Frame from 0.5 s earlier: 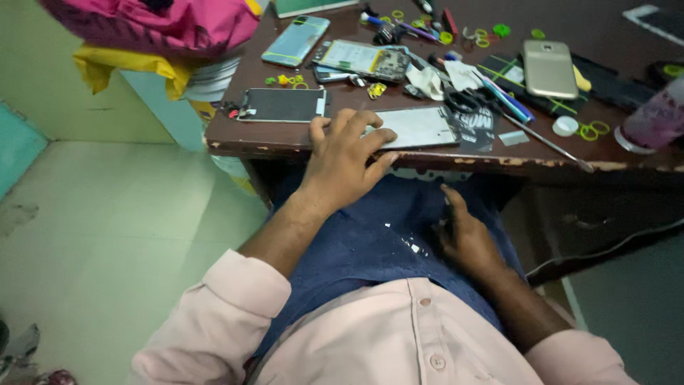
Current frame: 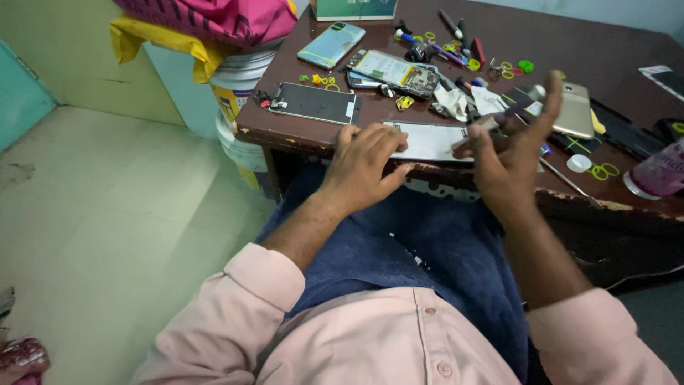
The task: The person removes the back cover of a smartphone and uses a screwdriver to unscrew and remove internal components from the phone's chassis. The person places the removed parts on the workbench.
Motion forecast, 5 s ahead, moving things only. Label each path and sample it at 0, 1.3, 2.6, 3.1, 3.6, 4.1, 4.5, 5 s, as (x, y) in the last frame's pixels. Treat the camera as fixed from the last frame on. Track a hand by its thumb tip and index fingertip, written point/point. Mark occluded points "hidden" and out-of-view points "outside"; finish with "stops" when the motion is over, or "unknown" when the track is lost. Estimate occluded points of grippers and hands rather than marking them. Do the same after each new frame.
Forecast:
small precision screwdriver: (500, 118) (455, 107) (450, 114) (446, 116) (447, 115) (442, 117) stops
left hand: (409, 171)/(405, 141) (391, 171)/(389, 146) (388, 183)/(391, 147) stops
right hand: (478, 133)/(556, 88) (444, 121)/(475, 72) (453, 87)/(463, 90) (450, 95)/(438, 74) (447, 89)/(446, 84) (439, 98)/(428, 75) (445, 92)/(438, 75) (443, 92)/(433, 72)

